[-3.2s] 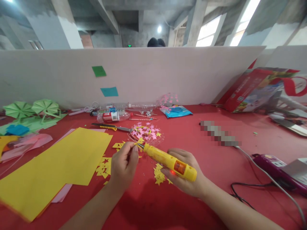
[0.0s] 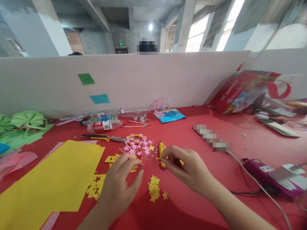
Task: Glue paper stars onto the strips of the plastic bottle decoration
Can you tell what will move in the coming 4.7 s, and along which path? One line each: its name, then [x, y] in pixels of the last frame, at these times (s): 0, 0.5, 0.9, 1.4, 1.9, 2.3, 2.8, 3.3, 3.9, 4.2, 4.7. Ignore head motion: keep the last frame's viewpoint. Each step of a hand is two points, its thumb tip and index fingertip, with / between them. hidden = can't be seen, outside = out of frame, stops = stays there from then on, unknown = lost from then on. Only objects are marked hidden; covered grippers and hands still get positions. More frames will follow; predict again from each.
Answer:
yellow paper star: [159, 159] [151, 161] [150, 162] [148, 165] [149, 165] [149, 163] stops
left hand: [139, 169]/[142, 168] [142, 165]/[144, 158] [142, 160]/[146, 156] [142, 164]/[147, 159] [143, 163]/[147, 160] [143, 164]/[147, 160] [144, 165]/[147, 160] [143, 164]/[146, 160] [142, 163]/[146, 159] [143, 162]/[147, 156] [139, 161]/[145, 154]
right hand: [163, 158]/[162, 161] [156, 163]/[155, 165] [155, 162]/[153, 165] [154, 165]/[151, 170] [154, 164]/[151, 166] [153, 162]/[152, 165] [154, 162]/[151, 165] [153, 162]/[150, 164] [153, 161]/[150, 163] [154, 161]/[150, 159] [152, 163]/[148, 161]

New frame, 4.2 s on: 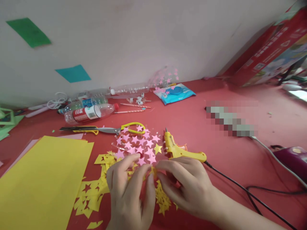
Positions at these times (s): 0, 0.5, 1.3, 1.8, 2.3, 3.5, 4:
plastic bottle decoration with paper stars: [138, 147] [137, 147] [138, 149] [137, 151] [136, 155] [138, 148] [137, 149]
yellow paper star: [153, 170] [153, 173] [151, 168] [150, 170] [147, 177] hidden hidden
left hand: [144, 173]/[150, 165] [139, 173]/[147, 164] [130, 180]/[131, 180] [129, 187]/[136, 190] [117, 187]/[123, 189] [98, 154]/[104, 138] [88, 153]/[99, 141]
right hand: [163, 173]/[155, 171] [160, 176]/[152, 173] [162, 175]/[152, 168] [160, 177]/[152, 170] [159, 183]/[148, 173] [170, 138]/[166, 130] [170, 141]/[165, 134]

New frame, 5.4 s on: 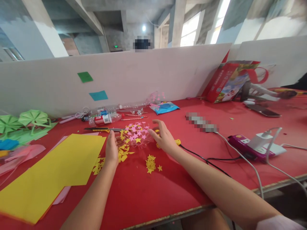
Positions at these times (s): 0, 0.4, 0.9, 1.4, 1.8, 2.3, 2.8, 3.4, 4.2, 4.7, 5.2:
yellow hot glue gun: [160, 142] [160, 142] [160, 142] [160, 142] [160, 142] [160, 142] [160, 142] [168, 122] [153, 154] stops
yellow paper star: hidden hidden hidden hidden [151, 158] [146, 158] [142, 154] [127, 141] stops
left hand: [112, 129]/[119, 133] [110, 130]/[116, 131] [117, 132]/[118, 129] [140, 157]/[140, 163] [145, 161]/[144, 168] [150, 160]/[145, 170] [139, 155]/[138, 166] [124, 144]/[124, 150] [127, 144]/[128, 150] stops
right hand: [149, 130]/[151, 123] [151, 128]/[151, 122] [151, 150]/[152, 154] [151, 166]/[153, 167] [149, 160]/[149, 163] [146, 158]/[149, 161] [160, 140]/[159, 138] [166, 131]/[168, 131] [146, 160]/[158, 161] stops

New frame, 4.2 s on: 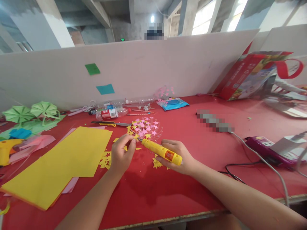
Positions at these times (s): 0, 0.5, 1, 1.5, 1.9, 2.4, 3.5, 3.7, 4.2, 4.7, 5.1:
yellow hot glue gun: [162, 151] [160, 152] [160, 153] [161, 153] [160, 153] [161, 154] [171, 135] stops
yellow paper star: [137, 137] [137, 136] [137, 136] [137, 136] [137, 137] [136, 136] [149, 150] [154, 154] [155, 152] [143, 139] [146, 144]
left hand: [134, 139]/[135, 146] [135, 140]/[136, 146] [135, 140]/[136, 147] [135, 140]/[136, 147] [135, 140]/[136, 147] [135, 140]/[136, 147] [147, 150]/[147, 159] [151, 154]/[149, 161] [151, 154]/[150, 162] [139, 143]/[142, 142] [146, 145]/[148, 147]
right hand: [155, 157]/[167, 159] [154, 158]/[167, 159] [154, 159]/[167, 160] [154, 159]/[167, 160] [155, 160]/[167, 160] [155, 160]/[167, 160] [176, 137]/[171, 133] [162, 150]/[157, 148] [159, 150]/[158, 153] [150, 140]/[148, 144] [150, 144]/[149, 149]

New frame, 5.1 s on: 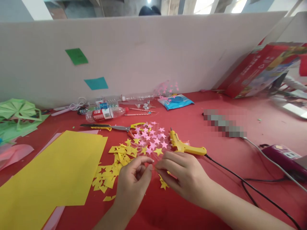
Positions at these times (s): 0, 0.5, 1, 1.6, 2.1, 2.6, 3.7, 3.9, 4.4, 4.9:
yellow paper star: [154, 167] [155, 168] [157, 167] [157, 166] [156, 165] [157, 164] [153, 158] [153, 158] [153, 158] [152, 156]
left hand: [152, 165]/[154, 165] [153, 171]/[157, 169] [152, 170]/[158, 167] [152, 168]/[157, 169] [152, 167]/[156, 169] [153, 165]/[155, 173] [150, 163]/[151, 158] [147, 166]/[150, 158] [132, 155]/[137, 151] [129, 152]/[134, 144]
right hand: [160, 167]/[157, 171] [161, 168]/[163, 177] [162, 168]/[164, 178] [162, 164]/[162, 171] [162, 166]/[161, 172] [161, 166]/[159, 170] [163, 164]/[157, 159] [166, 162]/[159, 159] [170, 150]/[164, 148] [169, 142]/[165, 137]

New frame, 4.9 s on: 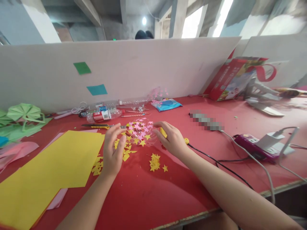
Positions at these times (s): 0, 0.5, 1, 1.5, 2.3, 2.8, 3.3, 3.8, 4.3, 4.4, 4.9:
yellow hot glue gun: [164, 133] [164, 133] [164, 133] [164, 133] [164, 133] [164, 133] [164, 133] [164, 133] [164, 133] [167, 137] [174, 129]
yellow paper star: hidden hidden hidden hidden hidden hidden [154, 156] [154, 156] [153, 156] [154, 156] [137, 143]
left hand: [124, 136]/[127, 132] [116, 132]/[121, 131] [117, 134]/[118, 137] [121, 132]/[122, 127] [121, 132]/[122, 128] [145, 157]/[147, 159] [154, 153]/[150, 165] [155, 157]/[153, 163] [152, 157]/[150, 165] [152, 157]/[149, 165] [137, 147]/[137, 152]
right hand: [155, 130]/[153, 128] [157, 127]/[153, 123] [165, 134]/[161, 134] [154, 127]/[157, 122] [150, 123]/[150, 121] [157, 164]/[158, 166] [158, 158]/[156, 160] [158, 155]/[154, 156] [168, 145]/[163, 141] [174, 144]/[168, 135] [173, 138]/[170, 134]

